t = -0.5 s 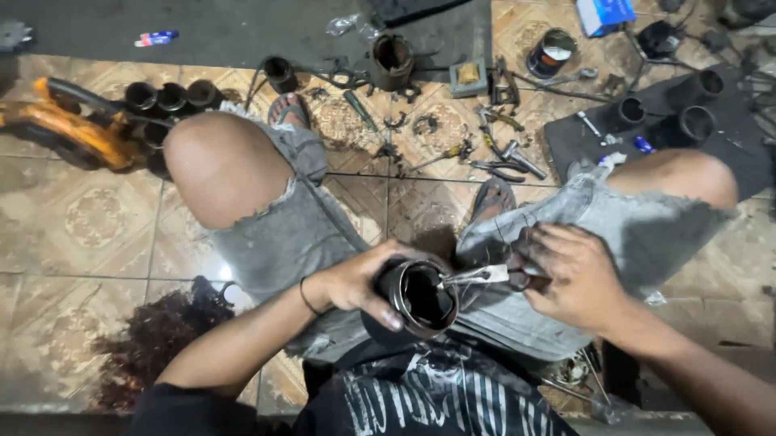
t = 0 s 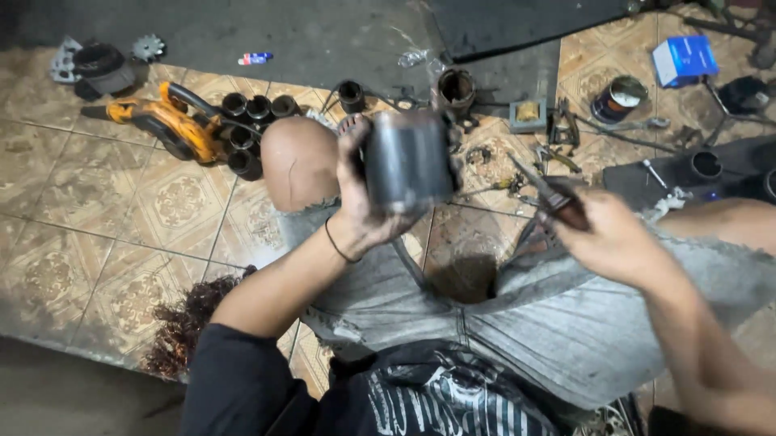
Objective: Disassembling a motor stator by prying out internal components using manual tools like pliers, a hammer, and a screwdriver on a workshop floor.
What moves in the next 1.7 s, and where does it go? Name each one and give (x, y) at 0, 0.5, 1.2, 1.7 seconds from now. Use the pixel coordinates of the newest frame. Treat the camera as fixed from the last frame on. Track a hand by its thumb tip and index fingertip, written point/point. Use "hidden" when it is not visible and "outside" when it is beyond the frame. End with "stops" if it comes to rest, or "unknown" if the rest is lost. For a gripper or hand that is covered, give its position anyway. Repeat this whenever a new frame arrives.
black cylindrical motor stator: (407, 161) (394, 138) (420, 167) (421, 177)
red-handled needle-nose pliers: (552, 196) (471, 233) (459, 236) (487, 231)
left hand: (359, 133)/(431, 129) (346, 109)/(417, 100) (378, 131)/(423, 129) (382, 143)/(441, 136)
right hand: (551, 218)/(549, 225) (481, 273)/(486, 260) (462, 265)/(477, 266) (489, 263)/(498, 265)

